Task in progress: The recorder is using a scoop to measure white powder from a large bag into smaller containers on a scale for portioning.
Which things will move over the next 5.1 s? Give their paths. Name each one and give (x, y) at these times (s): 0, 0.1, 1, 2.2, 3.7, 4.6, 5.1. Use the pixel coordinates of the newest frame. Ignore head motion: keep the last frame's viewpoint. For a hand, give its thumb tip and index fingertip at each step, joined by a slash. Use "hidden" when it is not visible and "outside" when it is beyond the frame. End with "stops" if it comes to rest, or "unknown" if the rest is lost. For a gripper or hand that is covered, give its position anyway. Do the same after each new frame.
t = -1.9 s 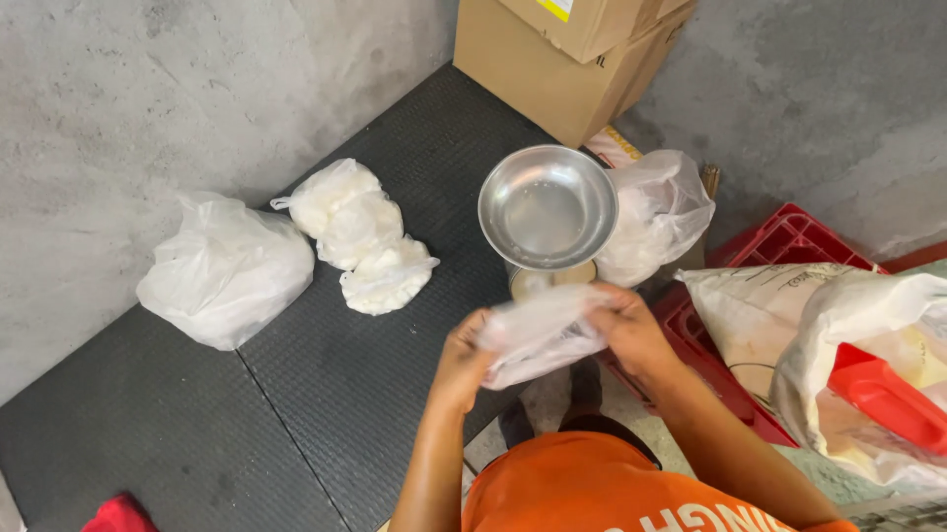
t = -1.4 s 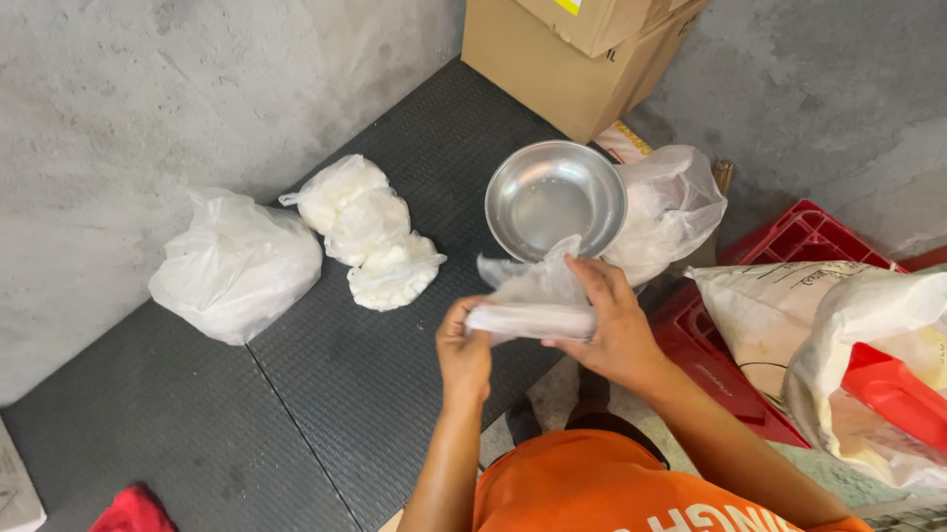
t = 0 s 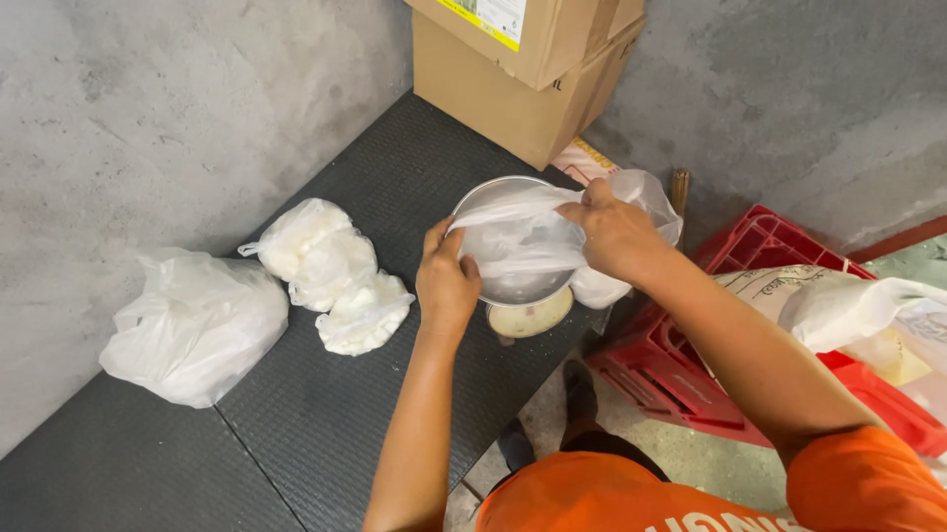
thin translucent plastic bag: (518, 239) (519, 240) (488, 222) (499, 251) (498, 238) stops
red plastic scoop: (885, 399) (885, 399) (885, 399) (885, 399) (885, 399) (875, 387) (835, 389)
left hand: (464, 258)/(460, 227) (465, 265)/(462, 230) (505, 277)/(509, 260) (485, 277)/(487, 276) (572, 362)/(584, 324) (801, 393)/(827, 358) (753, 365)/(785, 336)
right hand: (595, 240)/(559, 212) (587, 242)/(561, 213) (525, 272)/(476, 235) (548, 272)/(503, 247) (576, 371)/(575, 335) (855, 427)/(855, 392) (811, 400)/(832, 391)

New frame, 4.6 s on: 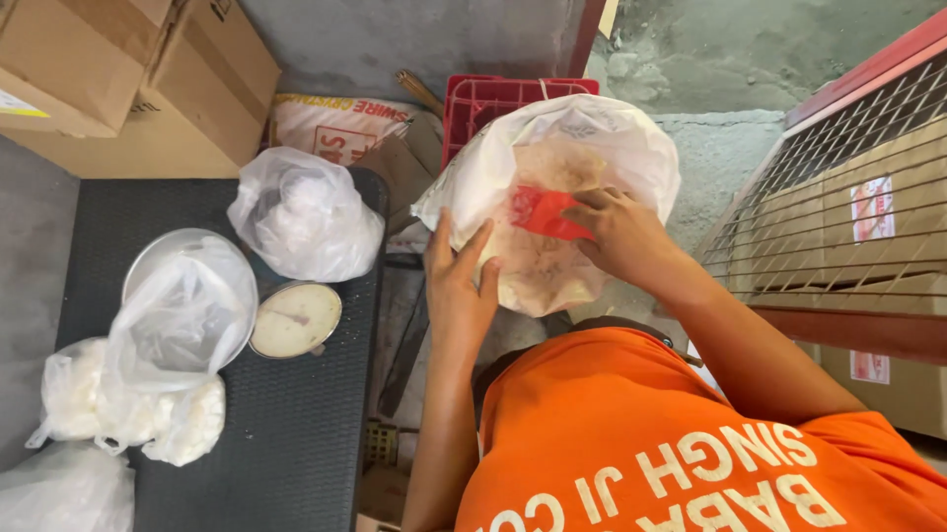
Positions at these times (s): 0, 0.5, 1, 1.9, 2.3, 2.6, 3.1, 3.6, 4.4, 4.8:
thin translucent plastic bag: (178, 318) (178, 318) (178, 318) (178, 318) (178, 318) (178, 318) (181, 313) (183, 311) (150, 319) (150, 319)
red plastic scoop: (550, 213) (559, 217) (533, 214) (506, 245) (339, 283) (173, 331) (65, 379) (63, 363) (212, 294) (360, 245)
left hand: (498, 261)/(489, 221) (470, 254)/(472, 213) (473, 254)/(469, 215) (411, 252)/(403, 221) (279, 305)/(260, 276) (153, 355)/(123, 327) (162, 345)/(123, 321) (156, 342)/(123, 306) (187, 349)/(151, 333) (340, 296)/(320, 270)
right hand: (581, 245)/(564, 215) (562, 234)/(575, 213) (544, 231)/(556, 214) (571, 238)/(581, 213) (435, 248)/(441, 225) (297, 275)/(308, 247) (173, 324)/(158, 297) (166, 312)/(162, 287) (324, 248)/(333, 234) (452, 222)/(463, 213)

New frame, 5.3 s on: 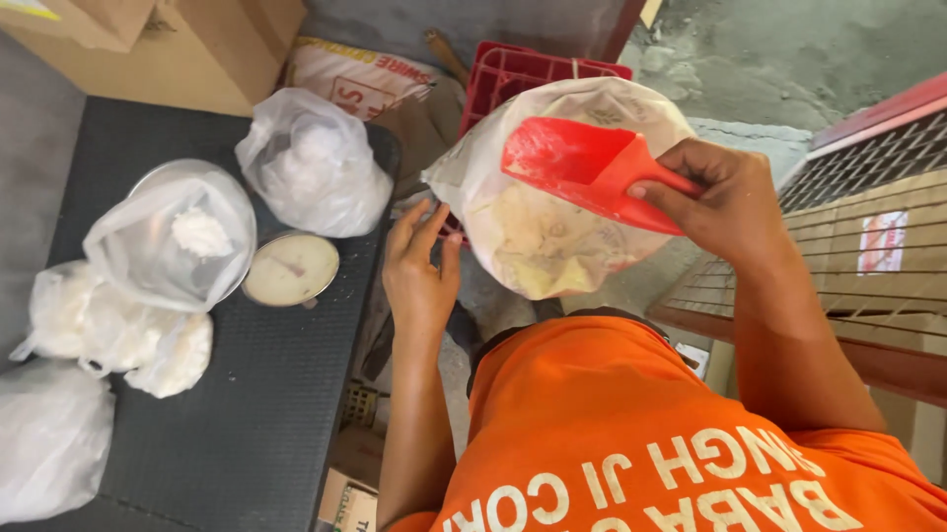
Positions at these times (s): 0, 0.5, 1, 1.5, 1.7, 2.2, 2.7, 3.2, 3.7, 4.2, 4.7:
thin translucent plastic bag: (173, 241) (173, 241) (173, 241) (173, 241) (173, 241) (173, 241) (173, 241) (166, 249) (184, 254) (154, 236) (154, 236)
red plastic scoop: (592, 170) (567, 166) (537, 162) (573, 186) (581, 203) (508, 210) (313, 230) (163, 240) (162, 236) (205, 204) (391, 171)
left hand: (452, 238)/(443, 206) (487, 242)/(470, 202) (486, 243)/(466, 203) (483, 238)/(471, 199) (478, 235)/(469, 197) (409, 241)/(393, 207) (252, 293)/(213, 267) (200, 299)/(149, 277) (208, 297)/(156, 280) (190, 298)/(138, 281) (340, 258)/(312, 233)
right hand: (640, 187)/(656, 179) (579, 180)/(599, 167) (546, 179)/(557, 166) (601, 203)/(616, 185) (623, 220)/(638, 201) (552, 216)/(560, 199) (363, 224)/(366, 202) (191, 244)/(171, 217) (193, 229)/(196, 228) (243, 204)/(247, 172) (430, 176)/(446, 163)

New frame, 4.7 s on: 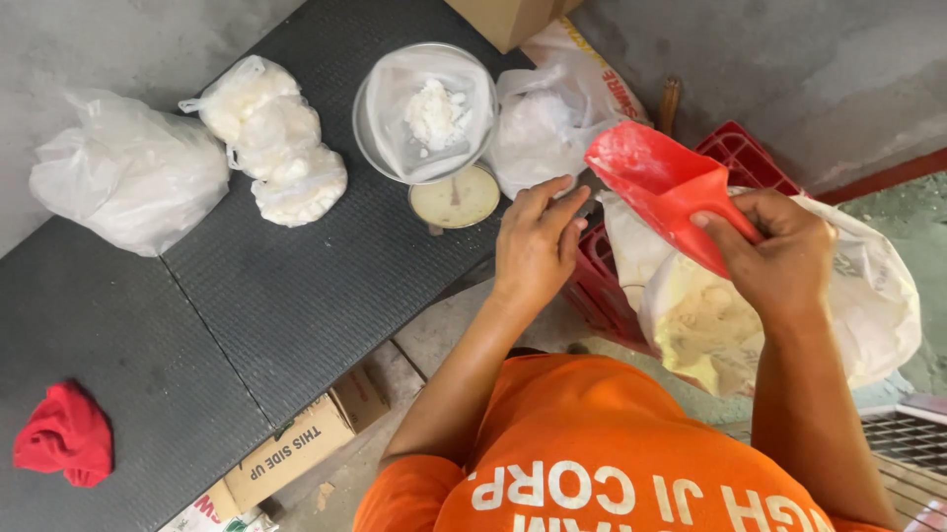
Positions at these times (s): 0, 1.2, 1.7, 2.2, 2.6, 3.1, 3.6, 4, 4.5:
red plastic scoop: (666, 189) (755, 305) (729, 301) (728, 307) (722, 308) (746, 296) (724, 308) (720, 304) (732, 288)
left hand: (579, 225)/(584, 191) (671, 304)/(682, 267) stops
right hand: (700, 216)/(719, 217) (780, 314)/(780, 316) (737, 324)/(757, 323) (735, 328)/(754, 326) (732, 330)/(751, 329) (755, 322)/(774, 319) (732, 328)/(747, 323) (727, 335)/(746, 333) (741, 312)/(755, 309)

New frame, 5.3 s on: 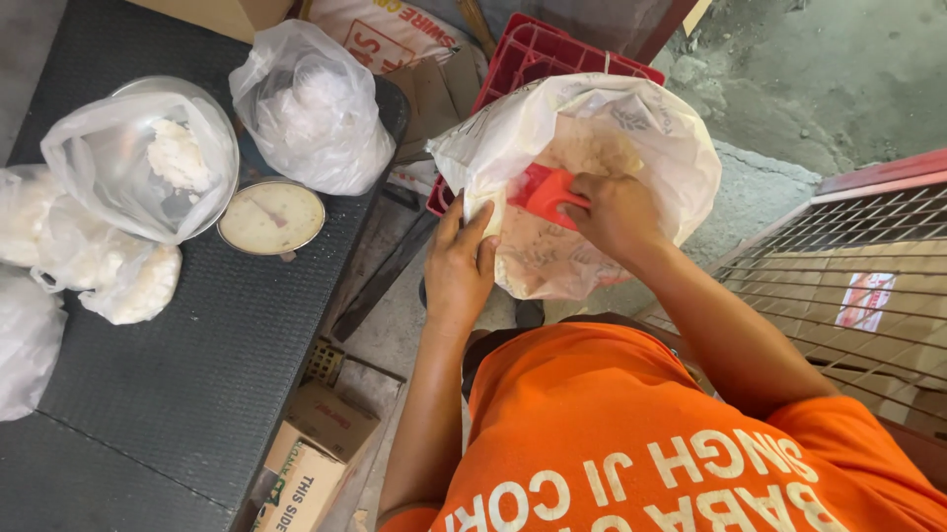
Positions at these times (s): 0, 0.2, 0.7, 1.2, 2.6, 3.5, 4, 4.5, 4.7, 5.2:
thin translucent plastic bag: (142, 163) (142, 163) (142, 163) (142, 163) (151, 188) (125, 160) stops
red plastic scoop: (549, 195) (569, 204) (551, 208) (349, 182) (124, 145) (454, 143) (624, 171) (634, 153) (622, 150) (623, 165)
left hand: (495, 241)/(488, 204) (495, 239)/(487, 200) (437, 230)/(420, 185) (231, 254)/(193, 225) (147, 251)/(101, 225) (403, 219)/(391, 189) (476, 238)/(447, 203) (494, 258)/(441, 213) (493, 261)/(445, 217) (494, 267)/(449, 218)
right hand: (562, 209)/(572, 193) (593, 225)/(609, 209) (598, 228)/(608, 212) (396, 184)/(405, 165) (169, 156)/(163, 127) (491, 157)/(500, 153) (665, 180)/(685, 156) (583, 188)/(586, 187) (582, 185)/(585, 183) (583, 191)/(587, 191)

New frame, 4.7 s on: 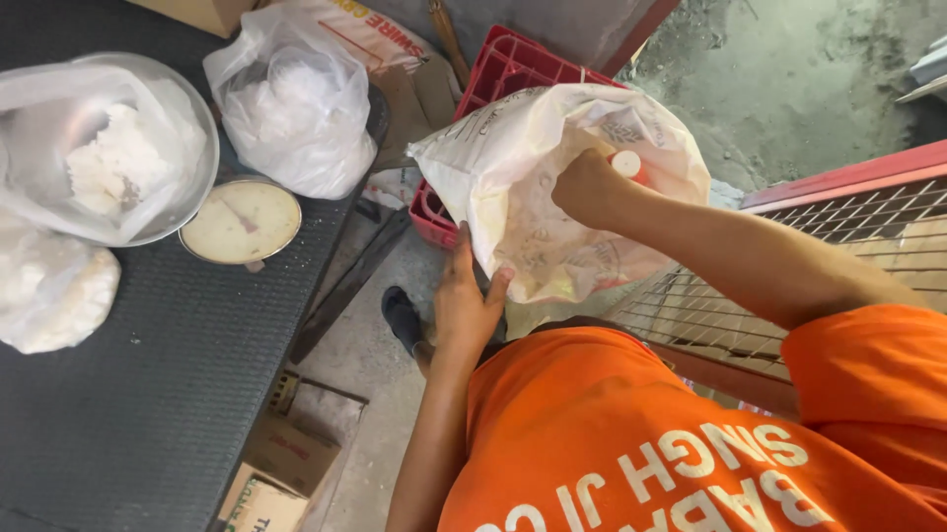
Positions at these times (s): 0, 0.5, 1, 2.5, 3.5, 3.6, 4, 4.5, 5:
red plastic scoop: (624, 167) (625, 181) (574, 213) (594, 204) (562, 195) (565, 194) (577, 193) (578, 187) (577, 174)
left hand: (510, 271)/(460, 226) (510, 277)/(463, 227) (508, 276)/(464, 228) (514, 278)/(483, 235) (520, 279)/(495, 239) (521, 278)/(497, 240) (521, 280)/(501, 241) (518, 278)/(497, 243) (531, 281)/(513, 256)
right hand: (586, 200)/(587, 199) (586, 206)/(589, 206) (595, 209)/(597, 205) (603, 228)/(622, 220) (577, 209)/(590, 201) (580, 204)/(592, 193) (590, 204)/(603, 196) (591, 196)/(605, 183) (581, 176)/(592, 168)

